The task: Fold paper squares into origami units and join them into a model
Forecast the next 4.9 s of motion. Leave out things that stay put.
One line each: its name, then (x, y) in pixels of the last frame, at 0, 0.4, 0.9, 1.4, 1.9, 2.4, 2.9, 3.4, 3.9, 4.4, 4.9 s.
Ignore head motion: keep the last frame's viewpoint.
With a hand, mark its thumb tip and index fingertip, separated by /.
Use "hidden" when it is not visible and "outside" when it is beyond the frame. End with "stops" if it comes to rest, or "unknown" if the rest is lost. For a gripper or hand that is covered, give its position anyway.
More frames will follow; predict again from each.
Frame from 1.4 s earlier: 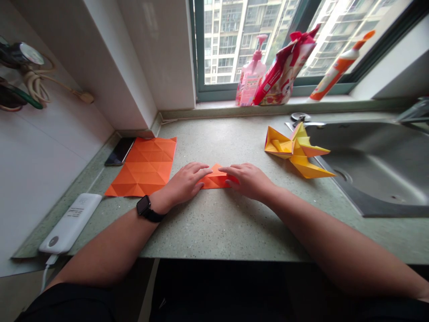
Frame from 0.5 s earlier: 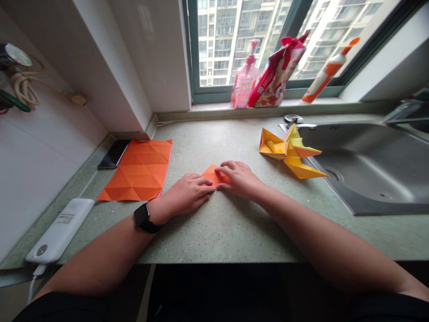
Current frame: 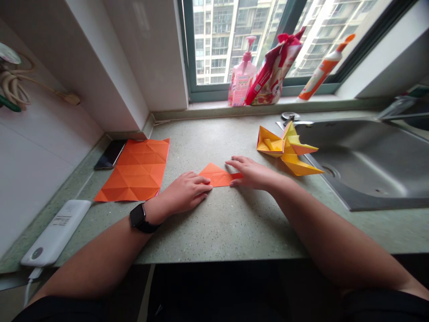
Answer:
folded orange origami paper: (214, 176) (215, 176) (212, 176) (211, 176) (209, 177) (211, 176) (209, 175) (202, 172) stops
left hand: (208, 194)/(212, 193) (207, 195)/(212, 194) (207, 195)/(214, 193) (205, 194)/(209, 193) (190, 193)/(185, 194) (198, 187)/(206, 181) (204, 202)/(212, 189) (199, 190)/(209, 188) (203, 193)/(210, 191) (204, 197)/(210, 192) (206, 198)/(213, 188)
right hand: (230, 185)/(224, 165) (241, 184)/(233, 162) (222, 179)/(217, 182) (220, 188)/(216, 191) (221, 188)/(216, 190) (223, 185)/(215, 189) (224, 169)/(216, 168) (214, 193)/(213, 182) (219, 186)/(218, 189) (218, 182)/(219, 185) (216, 180)/(218, 182)

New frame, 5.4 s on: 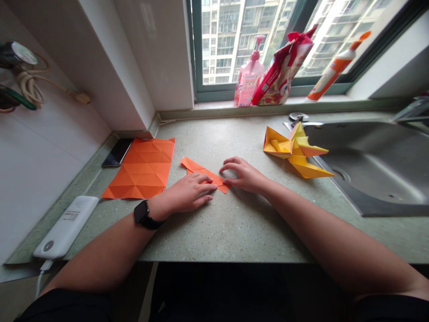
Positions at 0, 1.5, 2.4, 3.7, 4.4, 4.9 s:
left hand: (211, 199)/(217, 192) (212, 197)/(214, 194) (199, 179)/(198, 175) (207, 186)/(210, 185) (207, 189)/(208, 186) (206, 194)/(209, 187)
right hand: (222, 182)/(219, 176) (224, 185)/(221, 165) (229, 165)/(220, 157) (220, 183)/(212, 185) (218, 188)/(211, 187) (214, 199)/(205, 196)

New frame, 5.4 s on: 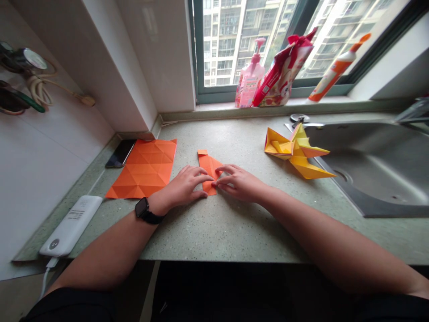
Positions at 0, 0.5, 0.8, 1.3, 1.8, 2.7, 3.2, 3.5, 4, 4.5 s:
folded orange origami paper: (210, 169) (209, 170) (208, 170) (208, 171) (209, 170) (216, 170) (213, 164) (210, 163) (207, 171) (209, 181)
left hand: (206, 195)/(213, 184) (203, 201)/(204, 201) (202, 201)/(203, 201) (204, 201)/(205, 201) (202, 193)/(203, 194) (210, 205)/(206, 185) (193, 170)/(199, 168) (197, 164)/(195, 167) (187, 157)/(178, 152) (197, 171)/(196, 164)
right hand: (219, 187)/(214, 188) (218, 187)/(214, 188) (217, 197)/(207, 192) (220, 185)/(215, 183) (220, 187)/(214, 182) (231, 163)/(225, 165) (226, 170)/(225, 149) (229, 166)/(224, 166) (222, 181)/(222, 151) (223, 185)/(213, 183)

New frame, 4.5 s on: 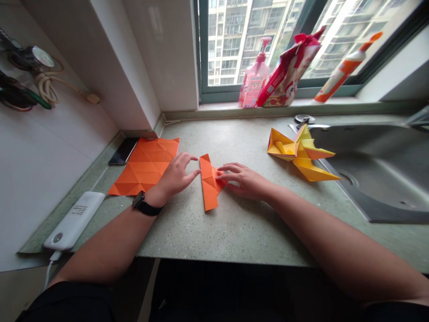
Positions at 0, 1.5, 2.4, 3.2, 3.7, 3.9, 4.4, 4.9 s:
folded orange origami paper: (210, 181) (219, 170) (222, 166) stops
left hand: (199, 171)/(198, 163) (209, 201)/(212, 199) (213, 191)/(213, 190) (211, 197)/(215, 196) (210, 199)/(213, 200) (210, 198)/(212, 202) (211, 198)/(212, 202) (215, 204)/(222, 191)
right hand: (225, 185)/(215, 183) (219, 190)/(217, 192) (221, 184)/(221, 186) (221, 184)/(220, 187) (221, 193)/(220, 194) (218, 196)/(216, 197) (221, 190)/(222, 193) (225, 187)/(226, 189)

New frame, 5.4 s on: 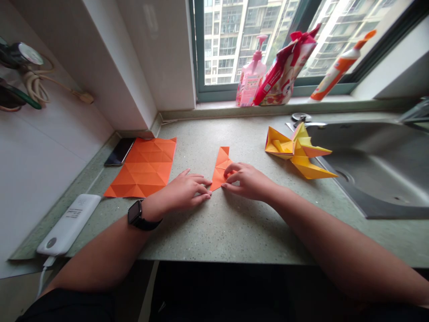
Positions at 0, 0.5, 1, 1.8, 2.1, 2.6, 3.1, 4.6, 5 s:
folded orange origami paper: (222, 166) (223, 166) (219, 168) (209, 173) stops
left hand: (209, 198)/(210, 201) (200, 184)/(199, 186) (194, 179)/(192, 182) (208, 188)/(209, 180) (206, 186)/(211, 181) (201, 183)/(212, 180) (209, 189)/(220, 187) (213, 199)/(220, 192) (214, 200)/(220, 192)
right hand: (224, 186)/(224, 189) (218, 189)/(215, 184) (225, 178)/(220, 172) (221, 211)/(205, 192) (227, 179)/(214, 175) (233, 187)/(226, 185) (228, 182)/(225, 184) (223, 188)/(222, 168) (232, 184)/(227, 162)

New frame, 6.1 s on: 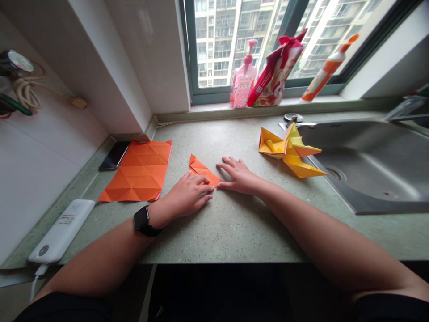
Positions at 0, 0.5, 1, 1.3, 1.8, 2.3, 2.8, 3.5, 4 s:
folded orange origami paper: (204, 174) (205, 175) (211, 180) (211, 180) (211, 180) (210, 179) (211, 179) (213, 184) (214, 176)
left hand: (211, 197)/(213, 194) (199, 180)/(199, 182) (201, 189)/(200, 184) (202, 189)/(200, 183) (202, 189)/(204, 183) (202, 189)/(203, 182) (202, 189)/(207, 180) (202, 190)/(205, 180) (202, 181)/(204, 170)
right hand: (216, 187)/(215, 166) (220, 186)/(216, 169) (218, 175)/(213, 175) (218, 176)/(212, 175) (218, 178)/(211, 176) (217, 177)/(210, 174) (217, 177)/(210, 175) (216, 175)/(220, 179) (216, 169)/(213, 172)

